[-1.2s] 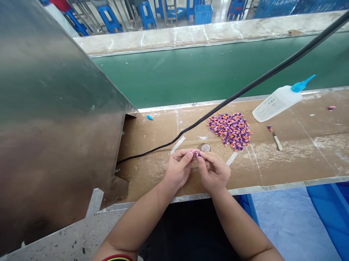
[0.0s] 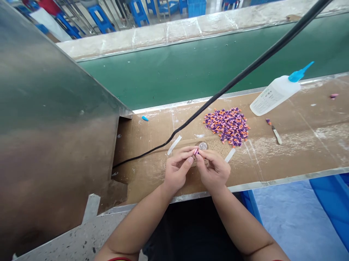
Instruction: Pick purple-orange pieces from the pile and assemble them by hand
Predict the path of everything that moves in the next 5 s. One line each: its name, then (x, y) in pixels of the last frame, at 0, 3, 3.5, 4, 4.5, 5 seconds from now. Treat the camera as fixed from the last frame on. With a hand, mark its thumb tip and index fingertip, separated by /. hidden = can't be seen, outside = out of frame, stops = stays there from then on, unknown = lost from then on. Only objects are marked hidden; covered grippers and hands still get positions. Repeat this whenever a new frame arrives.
right hand: (198, 154)/(194, 153) (262, 139)/(255, 137) (199, 120)/(197, 122) (205, 124)/(201, 126) (204, 121)/(201, 118) (205, 120)/(202, 120)

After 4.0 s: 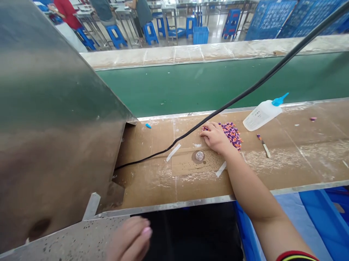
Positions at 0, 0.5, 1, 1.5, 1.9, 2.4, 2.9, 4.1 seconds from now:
small pink plastic piece: hidden (199, 155) (197, 156) (191, 155) (192, 150) (193, 150) (192, 149) (194, 152)
small purple-orange piece: hidden hidden (203, 131) (205, 151) (202, 152) (201, 153) (199, 147) (196, 153)
right hand: (203, 135)/(200, 137) (203, 132)/(200, 130) (204, 132)/(200, 131) (205, 149)/(203, 151) (203, 152)/(201, 155) (202, 152)/(201, 155) (199, 147)/(197, 147) (198, 156)/(194, 154)

